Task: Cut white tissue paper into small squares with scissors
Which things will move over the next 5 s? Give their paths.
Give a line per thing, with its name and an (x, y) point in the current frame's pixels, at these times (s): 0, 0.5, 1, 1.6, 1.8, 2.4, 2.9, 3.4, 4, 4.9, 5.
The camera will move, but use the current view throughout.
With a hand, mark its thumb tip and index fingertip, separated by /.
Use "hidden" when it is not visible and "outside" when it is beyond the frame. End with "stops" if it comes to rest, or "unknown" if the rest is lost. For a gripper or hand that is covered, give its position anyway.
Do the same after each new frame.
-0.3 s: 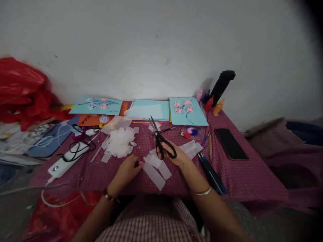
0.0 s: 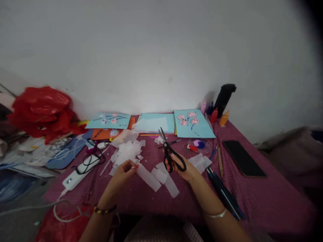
black-handled scissors: (167, 149) (159, 155) (147, 151) (141, 157) (137, 160) (138, 162) (143, 155) (145, 151) (149, 147) (133, 160) (130, 158)
long white tissue strip: (148, 177) (49, 161) (118, 137) (113, 146) (117, 149) (123, 151) (128, 153) (137, 164) (141, 171) (115, 142) (114, 145)
left hand: (139, 167)/(134, 170) (52, 150)/(55, 148) (122, 130)/(122, 130) (116, 139)/(115, 142) (121, 141)/(120, 144) unknown
right hand: (170, 155)/(165, 154) (165, 160)/(159, 158) (150, 160)/(148, 155) (144, 167)/(142, 160) (138, 171)/(138, 164) (143, 165)/(139, 168) (150, 156)/(142, 164) (152, 152)/(145, 157) (154, 150)/(148, 153) (136, 169)/(135, 165) (132, 167)/(132, 163)

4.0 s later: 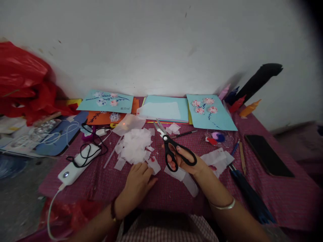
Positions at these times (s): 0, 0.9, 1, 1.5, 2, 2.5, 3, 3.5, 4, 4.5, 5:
black-handled scissors: (167, 141) (146, 156) (142, 154) (141, 152) (144, 151) (141, 154) (143, 151) (156, 141) (180, 151) (145, 157) (140, 148)
long white tissue strip: (153, 165) (123, 134) (122, 138) (124, 140) (123, 137) (123, 133) (131, 136) (132, 131) (130, 134) (129, 131) (129, 133)
left hand: (154, 178)/(152, 177) (119, 141)/(130, 136) (118, 145)/(129, 142) (121, 145)/(127, 145) (120, 140)/(119, 140) (122, 132)/(120, 133) (130, 138)/(128, 137) (128, 132)/(126, 134) (126, 135)/(125, 135) (125, 132)/(125, 135) (128, 133)/(126, 137)
right hand: (177, 148)/(165, 149) (154, 170)/(148, 161) (149, 168)/(143, 158) (147, 164)/(142, 158) (147, 159)/(146, 159) (148, 163)/(143, 163) (147, 160)/(145, 160) (164, 147)/(152, 149) (198, 156)/(178, 157) (150, 168)/(147, 166) (141, 157)/(140, 154)

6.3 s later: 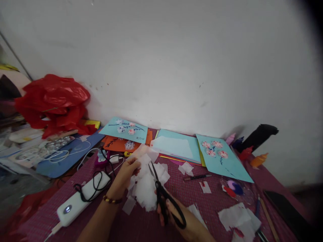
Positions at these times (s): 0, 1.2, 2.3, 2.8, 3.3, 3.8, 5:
black-handled scissors: (159, 188) (159, 189) (221, 183) (222, 176) (226, 179) (210, 185) (164, 192)
short white tissue strip: (190, 227) (190, 227) (190, 227) (191, 226) (184, 207) (159, 170) (146, 178)
left hand: (142, 165)/(138, 167) (144, 171)/(148, 160) (140, 162)/(139, 155) (186, 219)/(189, 221) (184, 209)/(182, 207) (160, 174)/(157, 169) (150, 170)/(152, 176)
right hand: (166, 200)/(158, 200) (174, 195)/(155, 198) (244, 206)/(206, 182) (238, 193)/(211, 178) (243, 199)/(216, 185) (228, 205)/(201, 190) (171, 210)/(161, 195)

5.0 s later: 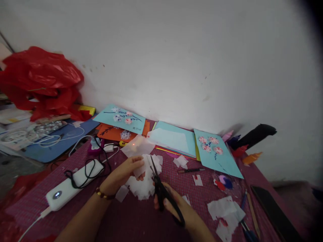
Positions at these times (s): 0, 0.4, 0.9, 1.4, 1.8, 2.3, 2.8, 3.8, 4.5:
short white tissue strip: (140, 169) (145, 162) (153, 163) (154, 162) (154, 163) (155, 163) (155, 162) (154, 163) (147, 156)
left hand: (145, 162)/(147, 168) (145, 169)/(145, 168) (150, 169)/(147, 170) (152, 166)/(150, 169) (152, 167)/(149, 170) (151, 168)/(146, 172) (149, 168)/(146, 171) (147, 170)/(149, 170) (141, 161)/(139, 162)
right hand: (164, 202)/(154, 186) (163, 204)/(156, 187) (160, 210)/(157, 182) (161, 207)/(159, 179) (159, 208)/(157, 182) (160, 208)/(157, 182) (160, 208)/(156, 186) (161, 198)/(157, 190) (167, 199)/(157, 190)

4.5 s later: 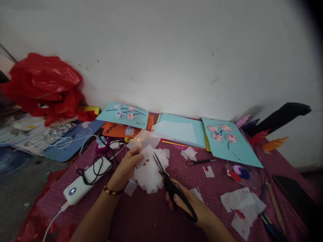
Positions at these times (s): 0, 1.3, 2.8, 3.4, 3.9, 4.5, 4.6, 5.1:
short white tissue strip: (147, 153) (149, 156) (154, 159) (146, 153) (152, 160) (150, 158) (151, 161) (146, 153)
left hand: (145, 157)/(143, 158) (148, 160)/(144, 159) (153, 162)/(151, 163) (144, 157)/(143, 157) (153, 163)/(149, 165) (148, 161)/(148, 160) (149, 164)/(150, 163) (146, 154)/(144, 154)
right hand: (173, 195)/(163, 185) (187, 188)/(166, 186) (170, 194)/(166, 188) (173, 198)/(164, 187) (165, 199)/(162, 187) (183, 193)/(164, 191) (184, 193)/(164, 193) (177, 198)/(167, 185)

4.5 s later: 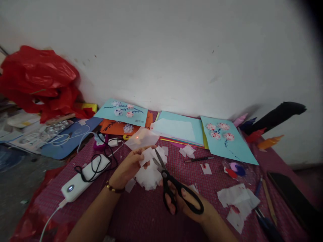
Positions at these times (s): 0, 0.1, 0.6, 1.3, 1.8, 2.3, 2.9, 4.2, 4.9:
black-handled scissors: (166, 177) (165, 178) (168, 177) (166, 179) (165, 179) (165, 179) (168, 174) (229, 180) (269, 240)
long white tissue strip: (193, 190) (193, 190) (193, 190) (193, 190) (193, 190) (193, 190) (193, 190) (193, 190) (182, 200)
left hand: (147, 158)/(148, 157) (148, 162)/(149, 160) (145, 152)/(143, 151) (152, 161)/(149, 162) (150, 161)/(148, 162) (150, 162)/(150, 162) (144, 158)/(148, 151) (133, 147)/(135, 142) (210, 226)/(218, 225)
right hand: (182, 190)/(163, 188) (183, 190)/(162, 190) (176, 195)/(166, 181) (169, 194)/(164, 183) (166, 197)/(163, 184) (166, 196)/(163, 179) (180, 187)/(166, 183) (261, 203)/(206, 181) outside/(240, 236)

